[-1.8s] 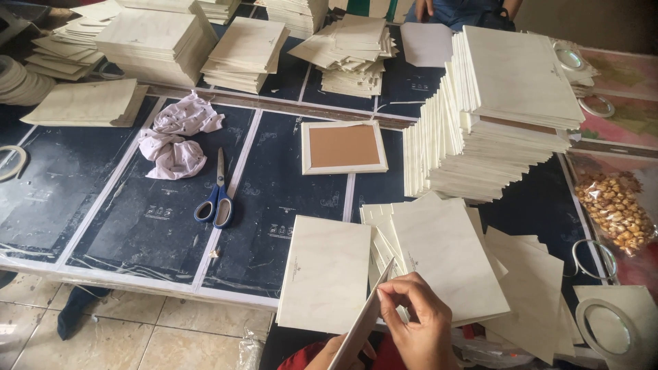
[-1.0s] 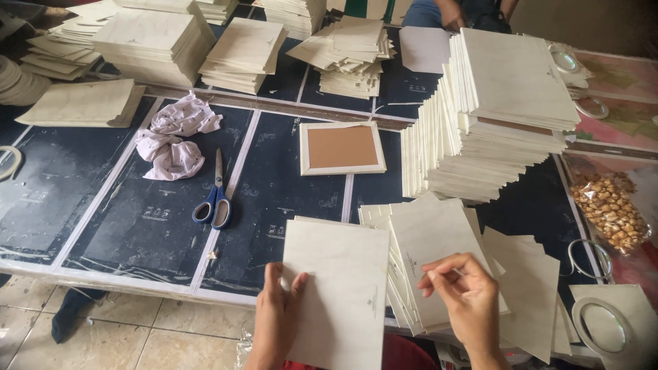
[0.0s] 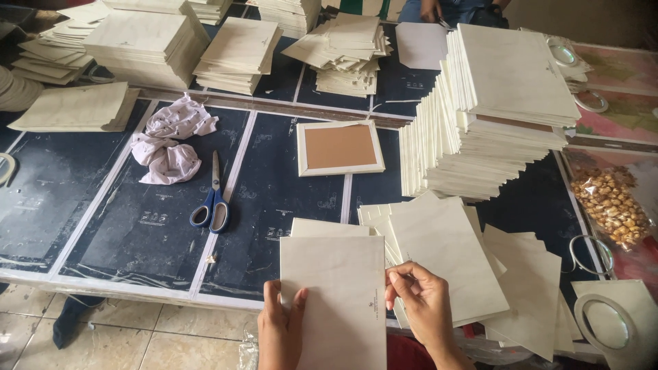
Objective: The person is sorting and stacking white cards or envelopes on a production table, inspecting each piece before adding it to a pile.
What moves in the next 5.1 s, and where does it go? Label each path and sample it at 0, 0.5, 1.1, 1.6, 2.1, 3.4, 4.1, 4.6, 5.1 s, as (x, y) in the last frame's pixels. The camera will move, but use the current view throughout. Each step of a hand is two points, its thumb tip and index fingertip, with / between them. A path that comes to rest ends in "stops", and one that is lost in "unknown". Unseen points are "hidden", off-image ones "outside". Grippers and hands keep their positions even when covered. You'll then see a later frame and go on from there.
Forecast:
white marbled card: (333, 304) (335, 305) (338, 307) (375, 330) (485, 243) (449, 256) (449, 256) hidden hidden
white marbled card: (330, 228) (330, 228) (330, 228) (330, 228) (324, 277) (342, 263) (525, 258) (464, 258) (493, 234)
white marbled card: hidden hidden hidden hidden hidden (284, 264) (271, 283) (316, 301) (433, 266)
left hand: (303, 293)/(287, 295) (304, 297)/(290, 299) (305, 297)/(293, 301) (318, 299)/(318, 301) (279, 291)/(277, 275) (267, 277)/(264, 280) (275, 278)/(280, 279) (344, 275)/(344, 265) (367, 252)/(372, 228)
right hand: (392, 274)/(387, 282) (390, 276)/(387, 286) (396, 275)/(395, 288) (430, 318)/(428, 293) (532, 286)/(528, 299) (393, 279)/(389, 278) (583, 277)/(584, 273) (509, 288)/(514, 278) (508, 295)/(501, 298)

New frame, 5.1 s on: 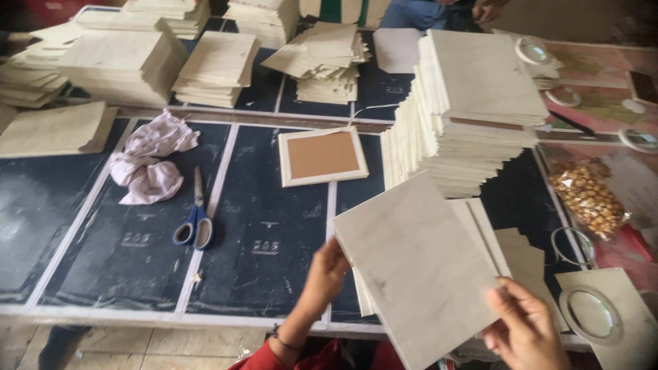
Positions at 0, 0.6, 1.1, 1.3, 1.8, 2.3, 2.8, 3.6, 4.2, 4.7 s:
white marbled card: (419, 269) (435, 257) (435, 257) (435, 257) (435, 257) (435, 257) (435, 257) (435, 257) hidden hidden
bunch of white marbled cards: (481, 76) (481, 76) (485, 54) (479, 69) (324, 308) (303, 287) (315, 302) (317, 311) (310, 319) (319, 308)
white marbled card: hidden hidden hidden hidden hidden hidden hidden (338, 314) (392, 266) (446, 262)
left hand: (353, 259)/(358, 234) (432, 100)/(399, 125) (468, 50)/(438, 45) (438, 52)/(411, 48) (319, 232)/(319, 245) (257, 289)/(303, 282) (277, 315)/(292, 309) (291, 313)/(310, 307) (268, 297)/(304, 293) (278, 306)/(304, 303)
right hand: (492, 293)/(486, 296) (526, 206)/(516, 191) (647, 342)/(629, 330) (633, 334)/(616, 322) (400, 302)/(383, 289) (355, 302)/(348, 302) (351, 311)/(366, 303) (395, 301)/(377, 282) (440, 284)/(434, 277) (394, 323)/(386, 326)

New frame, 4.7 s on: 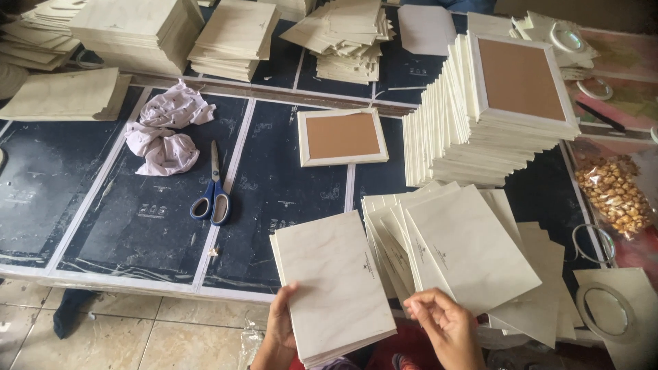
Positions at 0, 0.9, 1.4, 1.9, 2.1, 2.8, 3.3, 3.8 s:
bunch of white marbled cards: (334, 288) (330, 260) (309, 263) (349, 277) (320, 268) (317, 265) (372, 275) (355, 275)
fanned pile of white cards: (447, 255) (447, 255) (447, 255) (439, 252) (414, 243) (358, 191) stops
white marbled card: hidden hidden hidden hidden hidden hidden (378, 280) (449, 254)
left hand: (294, 284)/(319, 282) (303, 290)/(313, 265) (262, 253)/(281, 234) (302, 257)/(321, 245) (280, 253)/(291, 241) (261, 247)/(269, 247) (336, 269)/(335, 252) (323, 258)/(339, 244)
right hand: (414, 306)/(406, 309) (355, 314)/(379, 287) (540, 264)/(545, 254) (466, 257)/(460, 231) (423, 255)/(428, 231) (448, 288)/(448, 273) (416, 292)/(431, 282) (496, 272)/(498, 256)

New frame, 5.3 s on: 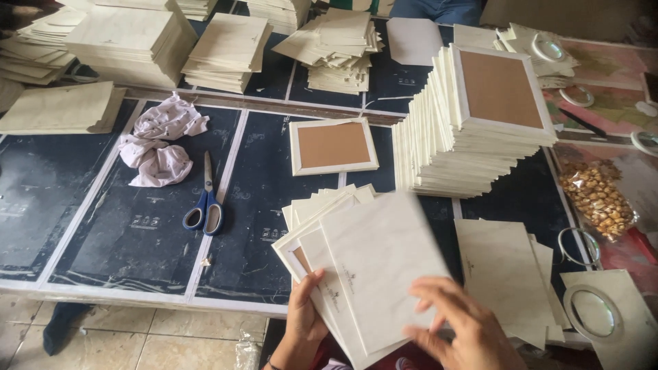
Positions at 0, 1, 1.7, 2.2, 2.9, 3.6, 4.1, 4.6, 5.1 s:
bunch of white marbled cards: (339, 288) (358, 285) (330, 278) (353, 283) (362, 285) (365, 290) (341, 286) (348, 275) (335, 278)
white marbled card: (389, 269) (519, 268) (507, 273) hidden hidden hidden hidden hidden hidden
white marbled card: (334, 293) (378, 288) (393, 279) (498, 263) (503, 268) stops
white marbled card: hidden hidden (328, 278) (357, 283) (376, 290) (382, 296) (399, 265) (381, 274) (409, 270)
white marbled card: hidden hidden hidden hidden hidden hidden (345, 306) (332, 309) (336, 292)
left hand: (323, 271)/(324, 256) (325, 278)/(326, 254) (322, 274)/(323, 247) (295, 272)/(318, 262) (325, 282)/(332, 267) (325, 281)/(329, 268) (316, 271)/(326, 261) (304, 272)/(321, 263) (297, 268)/(315, 257)
right hand: (415, 330)/(420, 290) (578, 293)/(593, 286) (448, 292)/(452, 290) (556, 281)/(560, 278) (412, 295)/(428, 286) (411, 300)/(435, 291) (422, 322)/(424, 290) (451, 288)/(444, 280) (482, 292)/(474, 285)

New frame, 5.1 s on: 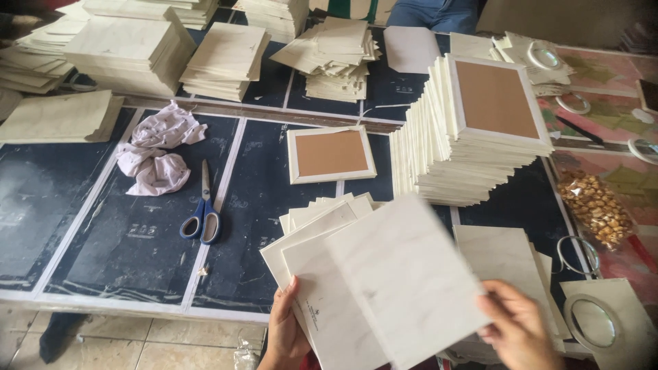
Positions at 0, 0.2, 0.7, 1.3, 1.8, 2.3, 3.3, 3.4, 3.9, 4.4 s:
bunch of white marbled cards: (334, 288) (343, 289) (355, 288) (345, 295) (357, 287) (340, 292) (360, 288) (364, 289) (353, 287) (370, 294)
white marbled card: (408, 280) (500, 257) (492, 264) hidden hidden hidden hidden hidden hidden hidden
white marbled card: (334, 303) (353, 293) (369, 297) (443, 279) (490, 272) (490, 272) hidden hidden hidden hidden
white marbled card: hidden hidden hidden (352, 298) (384, 295) (396, 276) (494, 266) (494, 266) hidden hidden
white marbled card: hidden hidden hidden hidden hidden (335, 304) (366, 291) (371, 292) (492, 274) (498, 271)
white marbled card: hidden hidden hidden hidden hidden hidden hidden hidden (354, 288) (372, 294)
left hand: (296, 277)/(314, 266) (297, 277)/(311, 267) (314, 283)/(315, 265) (313, 282)/(314, 269) (333, 288)/(327, 269) (308, 276)/(327, 263) (306, 277)/(321, 265) (312, 277)/(321, 267) (295, 275)/(328, 264) (325, 286)/(335, 270)
right hand: (482, 301)/(474, 294) (560, 297)/(569, 286) (409, 304)/(423, 295) (491, 285)/(493, 281) (435, 296)/(439, 293) (417, 331)/(416, 321) (549, 292)/(563, 280) (484, 300)/(488, 287) (544, 285)/(549, 277) (413, 299)/(426, 294)

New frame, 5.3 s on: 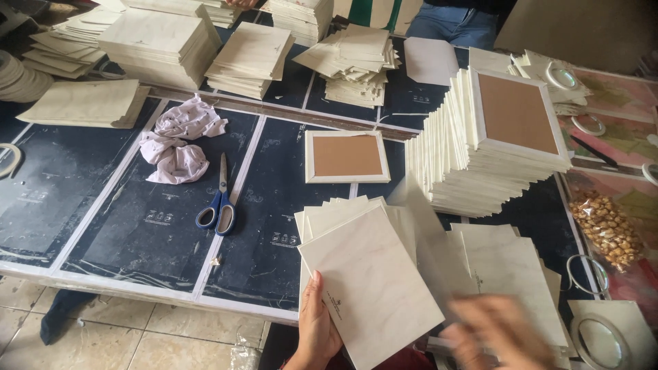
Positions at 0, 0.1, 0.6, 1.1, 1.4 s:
bunch of white marbled cards: (370, 288) (347, 298) (339, 299) (343, 296) (366, 288)
white marbled card: (437, 252) (393, 267) (384, 273) (413, 274) (504, 277)
left hand: (316, 272)/(333, 263) (316, 271)/(333, 261) (303, 267)/(329, 258) (303, 265)/(325, 258) (319, 269)/(329, 259)
right hand: (468, 332)/(459, 311) (423, 334)/(423, 311) (453, 303)/(446, 296) (488, 309)/(479, 297) (559, 308)/(576, 301)

